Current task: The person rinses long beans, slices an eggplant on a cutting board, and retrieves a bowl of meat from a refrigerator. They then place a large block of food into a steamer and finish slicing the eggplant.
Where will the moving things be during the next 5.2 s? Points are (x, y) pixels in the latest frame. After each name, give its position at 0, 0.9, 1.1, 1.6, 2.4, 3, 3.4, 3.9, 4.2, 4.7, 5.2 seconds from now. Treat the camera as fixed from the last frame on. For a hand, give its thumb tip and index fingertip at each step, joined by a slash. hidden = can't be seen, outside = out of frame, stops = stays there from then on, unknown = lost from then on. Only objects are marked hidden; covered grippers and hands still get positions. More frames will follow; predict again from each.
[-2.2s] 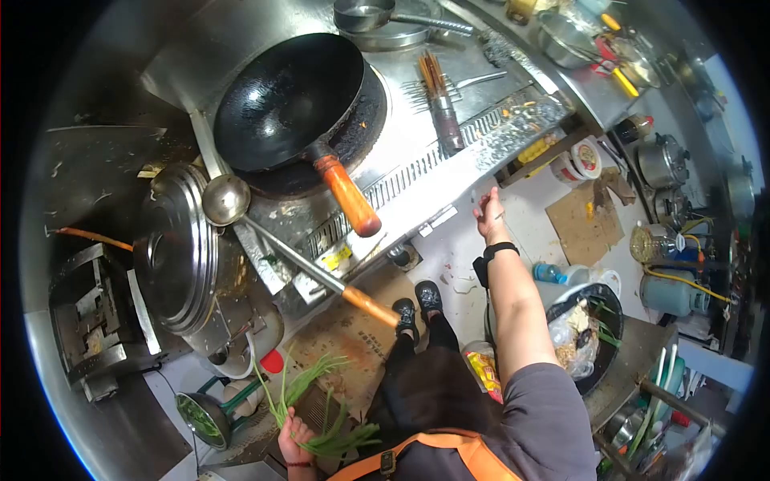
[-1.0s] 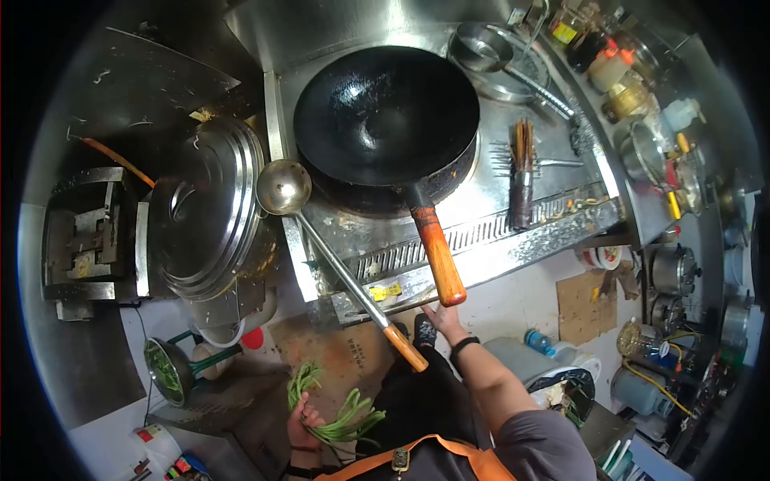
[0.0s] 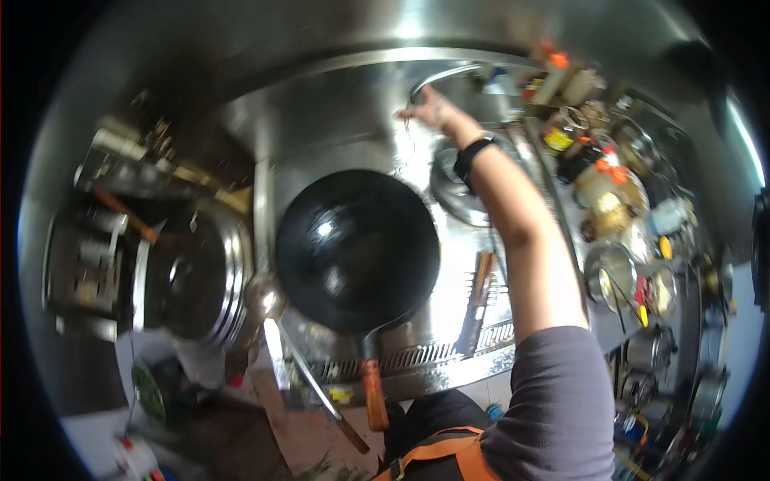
bunch of long green beans: (310, 471) (272, 478) outside outside outside outside outside outside outside hidden hidden
black wok with wooden handle: (357, 251) (354, 249) (378, 237) (431, 246) (342, 264) (363, 248) stops
steel water scoop with long handle: (455, 172) (455, 172) (455, 172) (455, 172) (455, 172) (455, 172) (455, 172) (455, 172) (455, 172) (455, 172) (472, 167)
left hand: outside/(283, 478) (254, 475)/(255, 468) outside/(259, 476) outside/(248, 480) outside outside outside outside outside unknown
right hand: (395, 115)/(416, 84) (365, 415)/(372, 412) (379, 436)/(381, 432) (387, 440)/(392, 437) (364, 454)/(357, 446) outside outside outside outside (550, 451)/(554, 443) (552, 256)/(555, 248)

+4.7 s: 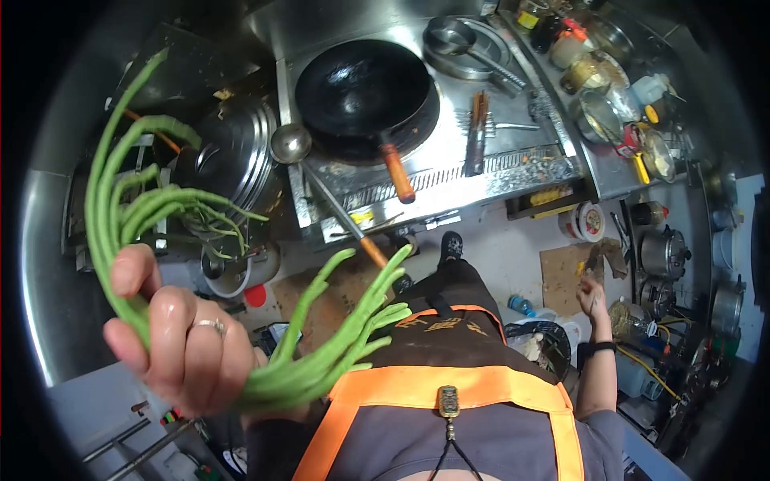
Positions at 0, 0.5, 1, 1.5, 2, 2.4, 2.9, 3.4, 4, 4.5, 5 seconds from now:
bunch of long green beans: (192, 289) (600, 13) (570, 30) (514, 106) (514, 108) (521, 71) (525, 65) (497, 99) (515, 84) (543, 37) (558, 4)
steel water scoop with long handle: (450, 37) (461, 32) (470, 24) (502, 23) (548, 44) (572, 27) (524, 10) (518, 11) (577, 20) (591, 1) (554, 13)
left hand: (109, 316)/(119, 268) (632, 5)/(628, 18) (610, 25)/(613, 41) (525, 101)/(526, 101) (522, 89)/(520, 86) (535, 74)/(532, 74) (531, 79)/(529, 68) (498, 100)/(498, 100) (509, 69)/(513, 68) (542, 38)/(539, 41) (548, 8)/(544, 16)
right hand: (579, 291)/(582, 284) (531, 85)/(534, 82) (518, 69)/(521, 69) (540, 75)/(539, 75) (589, 135)/(588, 130) (605, 128)/(606, 118) (557, 77)/(559, 68) (546, 79)/(548, 78) (604, 133)/(603, 121) (593, 97)/(595, 89) (539, 77)/(544, 76)

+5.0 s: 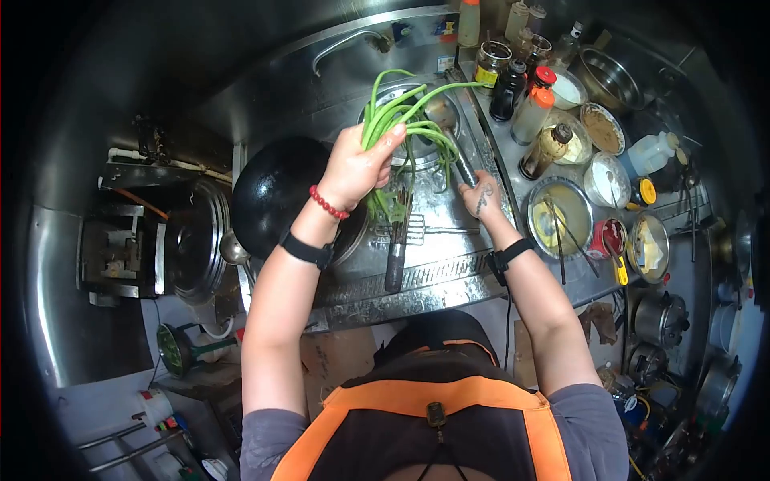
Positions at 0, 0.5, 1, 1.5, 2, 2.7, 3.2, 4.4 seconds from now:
bunch of long green beans: (395, 132) (402, 132) (368, 184) (376, 350) outside outside outside outside
steel water scoop with long handle: (436, 118) (410, 141) stops
left hand: (403, 129)/(395, 147) (420, 120)/(403, 144) (354, 216)/(348, 225) (391, 369)/(364, 358) outside outside outside outside
right hand: (462, 184)/(475, 176) (475, 210)/(476, 205) (409, 384)/(408, 379) (351, 478)/(359, 474) outside outside outside unknown

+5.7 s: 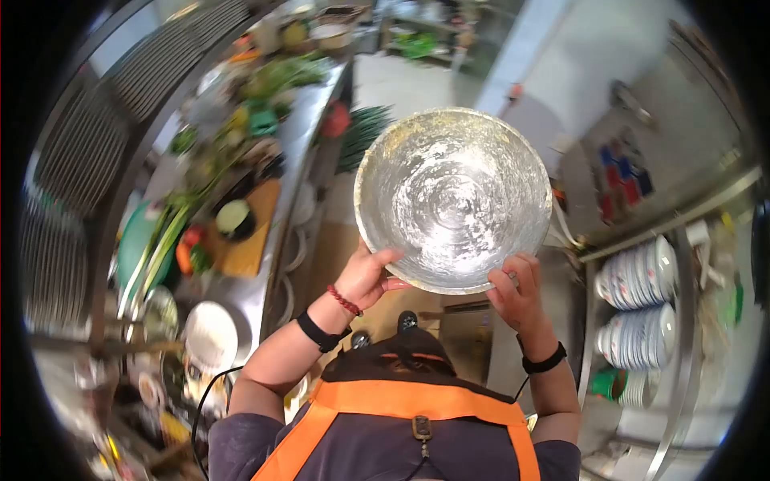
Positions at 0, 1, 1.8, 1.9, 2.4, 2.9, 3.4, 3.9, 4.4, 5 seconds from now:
large metal basin: (454, 201) (254, 397) (143, 461) (135, 460) (200, 463) (173, 242) (156, 235) (156, 231) stops
large purple eggplant half: (235, 220) (235, 220) (235, 220) (235, 220) (235, 220) (235, 220) (235, 220) (235, 217) (208, 231) (221, 277)
left hand: (398, 249)/(396, 229) (282, 440)/(250, 428) outside/(154, 480) outside outside (192, 306)/(189, 299) (151, 254)/(157, 248) (251, 202)/(213, 212) (220, 217)/(185, 233) (222, 271)/(219, 284)
right hand: (493, 287)/(494, 275) (211, 409)/(206, 402) (207, 393)/(209, 389) (238, 349)/(241, 348) (306, 257)/(298, 257) (289, 176)/(284, 180) (304, 114)/(297, 113) (240, 103)/(235, 99) (245, 91)/(236, 85) (242, 82)/(236, 73)

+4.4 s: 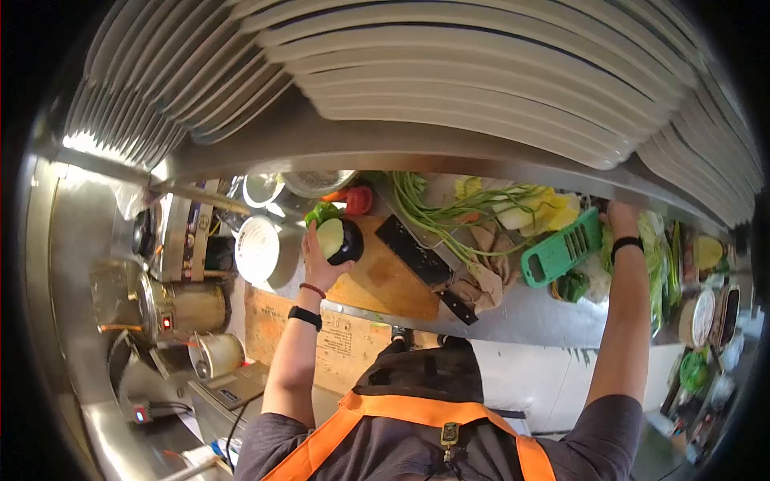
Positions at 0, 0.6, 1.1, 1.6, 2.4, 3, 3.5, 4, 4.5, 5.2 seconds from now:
large purple eggplant half: (339, 240) (309, 256) (298, 255) (293, 266) stops
thick round eggplant slice: hidden hidden (429, 290) (401, 289) (382, 283) (405, 281) (408, 280) (410, 280) (383, 286) (395, 287)
dark cleaver: (417, 256) (417, 256) (417, 256) (417, 256) (408, 251) (413, 291) (392, 313) (386, 283) (383, 274) (369, 272)
left hand: (352, 262)/(312, 221) (304, 268)/(296, 260) (279, 263)/(279, 260) (299, 297)/(281, 280) (356, 285)/(356, 269) (379, 288)/(378, 264) (387, 288)/(378, 265) (388, 285)/(378, 263) (345, 298)/(350, 282) (355, 303)/(364, 290)
right hand: (610, 207)/(620, 184) (621, 203)/(635, 187) (417, 294)/(418, 290) (386, 290)/(394, 294) (439, 288)/(438, 260) (422, 348)/(436, 327) (407, 373)/(418, 357) (404, 334)/(411, 325) (399, 325)/(407, 316) (397, 318)/(403, 310)

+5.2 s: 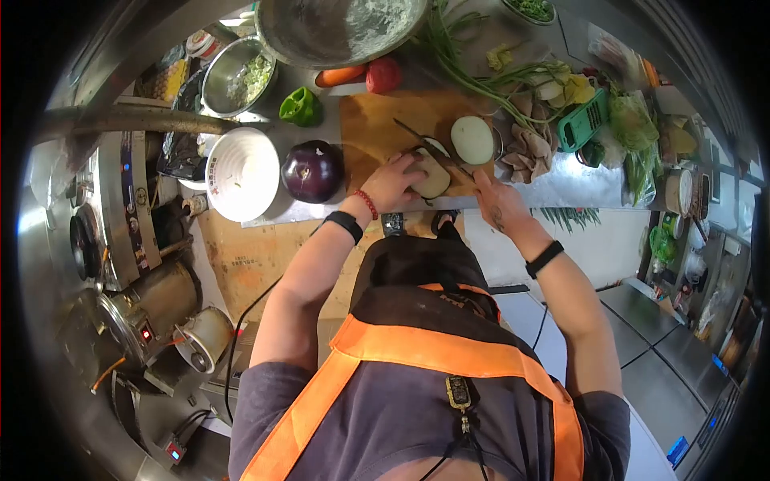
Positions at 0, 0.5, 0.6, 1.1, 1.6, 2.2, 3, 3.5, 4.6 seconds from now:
thick round eggplant slice: (428, 171) (428, 163) (427, 163) (422, 159) (410, 160) (482, 148) (344, 32) stops
rounded eggplant end piece: (473, 139) (473, 139) (473, 139) (473, 139) (473, 139) (473, 139) (474, 137) (430, 148) (432, 147)
dark cleaver: (433, 149) (432, 160) (428, 162) (419, 157) (446, 136) (490, 162) (553, 134) (479, 152) (430, 129)
left hand: (413, 193)/(424, 173) (412, 186)/(416, 167) (411, 186)/(415, 169) (408, 183)/(412, 174) (406, 173)/(419, 151) (402, 123)/(390, 98) (458, 130)/(452, 115) (410, 177)/(427, 163) (428, 164)/(434, 147)
right hand: (480, 195)/(483, 185) (484, 207)/(484, 195) (477, 207)/(477, 195) (470, 200)/(467, 185) (482, 192)/(487, 171) (549, 195)/(543, 178) (572, 187)/(575, 178) (515, 196)/(521, 189) (489, 153)/(494, 146)

